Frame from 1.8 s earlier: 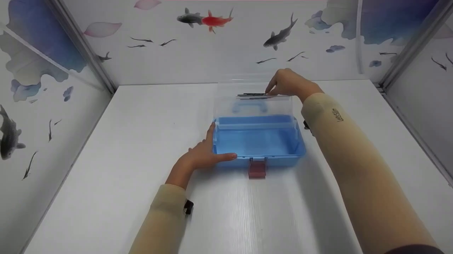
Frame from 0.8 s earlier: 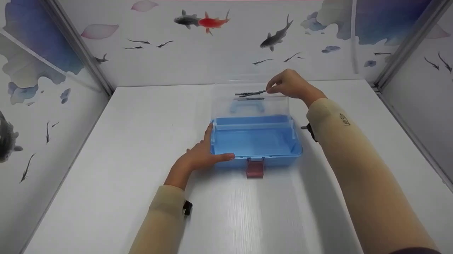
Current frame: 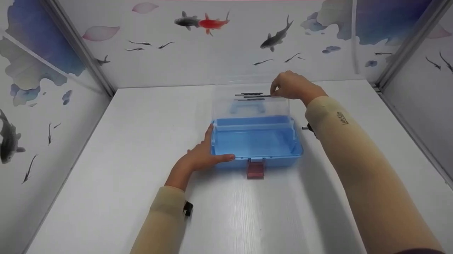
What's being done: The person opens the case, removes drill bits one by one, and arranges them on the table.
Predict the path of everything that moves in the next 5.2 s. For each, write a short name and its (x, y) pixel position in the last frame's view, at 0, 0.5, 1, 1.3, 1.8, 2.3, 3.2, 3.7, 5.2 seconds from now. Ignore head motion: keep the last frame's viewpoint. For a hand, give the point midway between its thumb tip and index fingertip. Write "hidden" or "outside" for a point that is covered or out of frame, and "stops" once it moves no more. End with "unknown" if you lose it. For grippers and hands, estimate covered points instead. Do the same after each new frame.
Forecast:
slim gray drill bit: (258, 96) (256, 96) (258, 97) (258, 92) (261, 90) (270, 92) (297, 102) (313, 116) (317, 131)
right hand: (275, 97) (274, 97) (274, 97) (275, 93) (276, 87) (285, 88) (316, 100) (330, 114) (331, 131)

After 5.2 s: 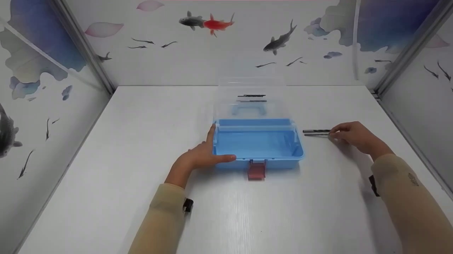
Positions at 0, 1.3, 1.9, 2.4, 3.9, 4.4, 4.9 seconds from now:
right hand: (331, 135) (330, 137) (330, 137) (328, 137) (329, 94) (298, 77) (276, 82)

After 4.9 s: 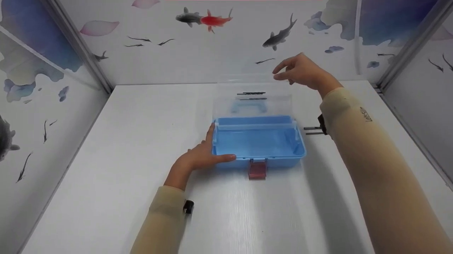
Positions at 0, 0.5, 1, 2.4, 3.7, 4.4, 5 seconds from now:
gray steel drill bit: hidden hidden hidden (261, 94) (267, 86) (269, 72) (280, 74)
right hand: (276, 79) (269, 92) (266, 97) (275, 95) (281, 83) (282, 70) (298, 72)

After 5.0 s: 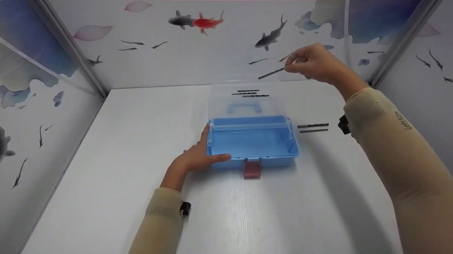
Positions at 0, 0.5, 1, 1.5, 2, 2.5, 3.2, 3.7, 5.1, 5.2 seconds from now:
gray steel drill bit: (272, 73) (287, 83) (295, 93) (299, 99) (305, 106) (311, 114) (316, 129) (317, 135) stops
right hand: (289, 71) (302, 81) (310, 92) (315, 99) (322, 107) (326, 114) (330, 127) (329, 133) stops

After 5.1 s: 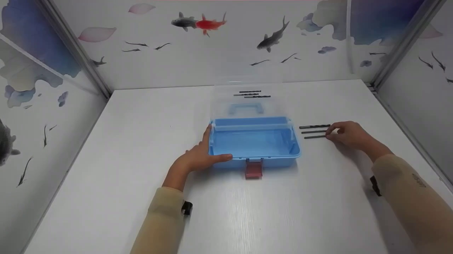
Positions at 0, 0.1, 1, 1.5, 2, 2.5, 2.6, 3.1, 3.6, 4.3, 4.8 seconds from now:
right hand: (329, 137) (329, 136) (333, 121) (329, 107) (312, 88) (283, 85) (279, 85) (267, 96) stops

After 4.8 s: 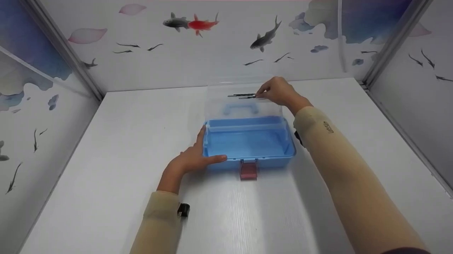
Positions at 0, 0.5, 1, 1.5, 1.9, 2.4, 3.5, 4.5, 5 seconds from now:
black drill bit with silver shank: (251, 97) (252, 95) (250, 94) (247, 92) (249, 97) (262, 102) (286, 118) (311, 134) (311, 137)
right hand: (261, 99) (264, 97) (261, 94) (260, 93) (261, 96) (275, 101) (299, 117) (321, 134) (321, 137)

